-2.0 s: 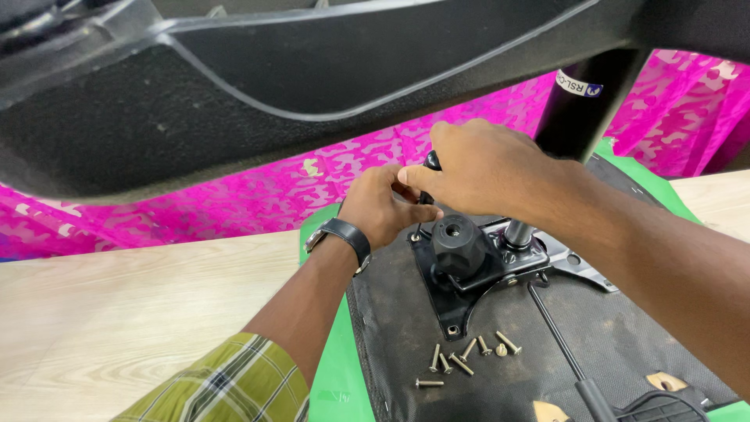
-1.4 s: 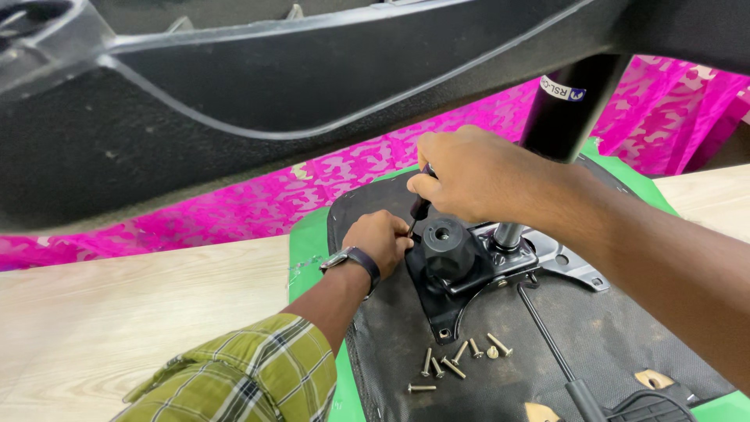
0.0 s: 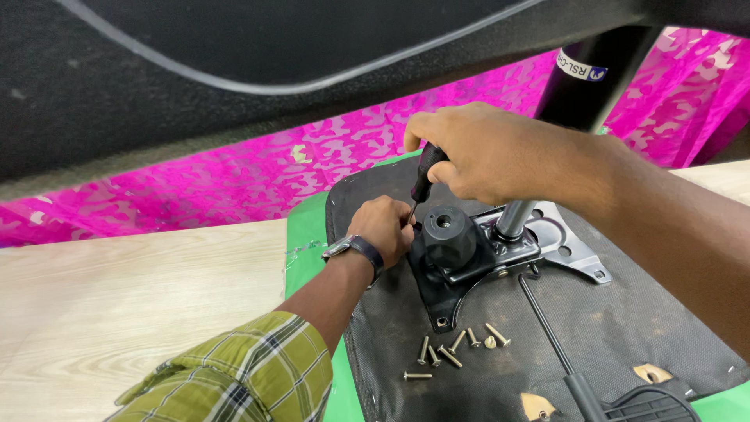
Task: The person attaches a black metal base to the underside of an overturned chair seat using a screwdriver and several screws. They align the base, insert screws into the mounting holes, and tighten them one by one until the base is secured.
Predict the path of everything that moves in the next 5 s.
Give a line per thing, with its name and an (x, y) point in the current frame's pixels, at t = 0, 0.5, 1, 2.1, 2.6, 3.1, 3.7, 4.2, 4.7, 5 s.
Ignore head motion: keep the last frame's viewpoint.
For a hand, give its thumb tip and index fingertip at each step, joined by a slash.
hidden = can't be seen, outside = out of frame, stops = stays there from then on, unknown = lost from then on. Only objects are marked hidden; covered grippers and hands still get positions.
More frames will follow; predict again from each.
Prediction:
right hand: (438, 178)/(421, 148) (424, 169)/(426, 147) (447, 161)/(422, 150) (425, 164)/(432, 138) (438, 174)/(411, 152) (423, 154)/(451, 146) (425, 165)/(434, 151) (422, 155)/(431, 139) (427, 134)/(465, 145) (415, 133)/(455, 131)

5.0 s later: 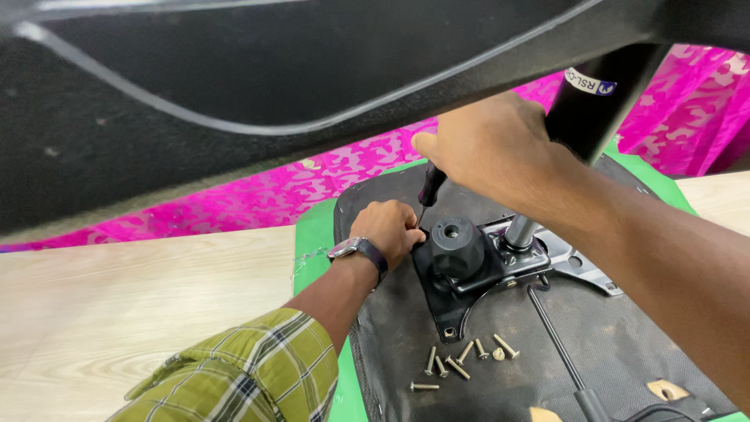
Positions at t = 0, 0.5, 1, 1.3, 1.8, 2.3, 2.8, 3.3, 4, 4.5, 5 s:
black-handled screwdriver: (429, 191) (427, 198) (429, 187) (427, 190) (431, 197) (429, 206) (419, 199) (413, 198) (430, 198) (435, 202) (425, 193)
right hand: (418, 142)/(459, 140) (446, 184)/(440, 163) (433, 166)/(457, 160) (423, 157)/(468, 182) (441, 166)/(451, 170) (426, 175)/(461, 179) (417, 186)/(439, 169) (401, 158)/(423, 166) (438, 168)/(446, 175) (430, 179)/(439, 166) (427, 182)/(436, 159)

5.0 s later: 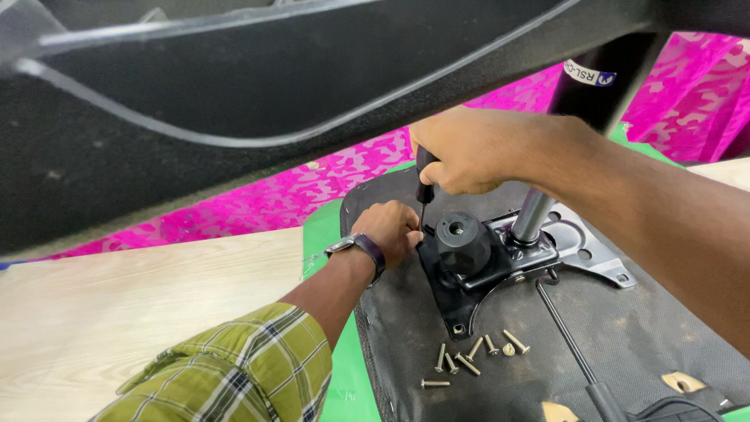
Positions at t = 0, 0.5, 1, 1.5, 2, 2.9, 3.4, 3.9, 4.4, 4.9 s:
black-handled screwdriver: (425, 191) (417, 192) (418, 212) (432, 198) (420, 192) (418, 187) (425, 208) (428, 200) (419, 187) (414, 195)
right hand: (427, 180)/(436, 156) (407, 169)/(444, 168) (410, 169)/(419, 175) (429, 159)/(447, 179) (429, 180)/(424, 160) (415, 164)/(438, 163) (417, 161)/(420, 160) (440, 194)/(436, 173) (431, 175)/(444, 177) (433, 185)/(427, 182)

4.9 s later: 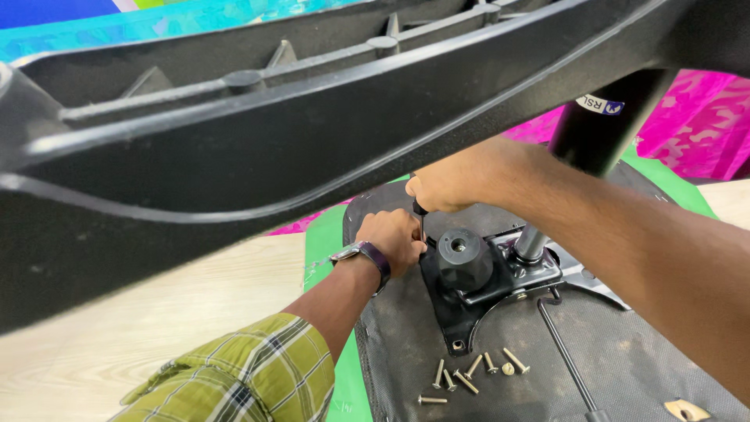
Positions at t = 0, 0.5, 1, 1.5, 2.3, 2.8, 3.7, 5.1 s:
black-handled screwdriver: (420, 207) (422, 233) (430, 214) (435, 210) (440, 207) (438, 205) (433, 208) (429, 207)
right hand: (439, 198)/(432, 195) (414, 201)/(417, 188) (431, 192)/(449, 189) (442, 194)/(466, 165) (447, 183)/(458, 177) (437, 181)/(455, 177) (434, 182)/(448, 166) (427, 194)/(421, 171)

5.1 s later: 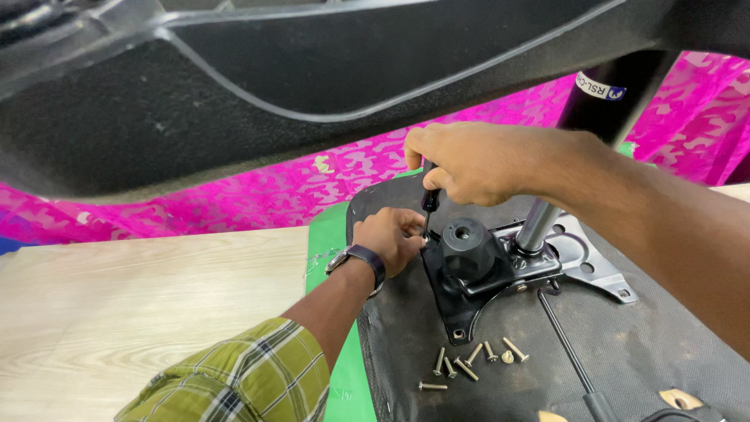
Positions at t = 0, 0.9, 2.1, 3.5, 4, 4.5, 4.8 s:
left hand: (419, 243)/(423, 229) (424, 232)/(422, 222) (449, 216)/(420, 199) (429, 215)/(430, 200) (443, 209)/(424, 192) (426, 213)/(421, 199) (437, 209)/(429, 190)
right hand: (428, 185)/(422, 163) (405, 162)/(444, 164) (436, 173)/(437, 178) (436, 192)/(426, 176) (461, 171)/(452, 168) (438, 180)/(422, 173) (408, 173)/(445, 156)

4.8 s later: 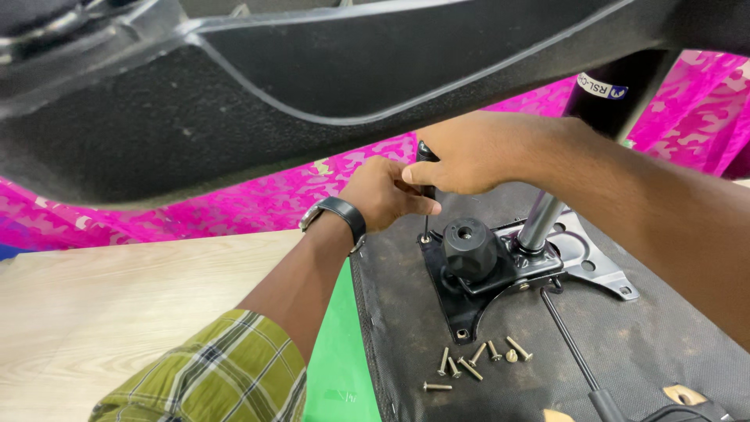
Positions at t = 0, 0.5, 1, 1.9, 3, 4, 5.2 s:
right hand: (408, 174)/(444, 158) (421, 171)/(440, 153) (433, 168)/(446, 162) (429, 177)/(424, 155) (445, 161)/(450, 153) (452, 161)/(449, 155) (429, 172)/(430, 162)

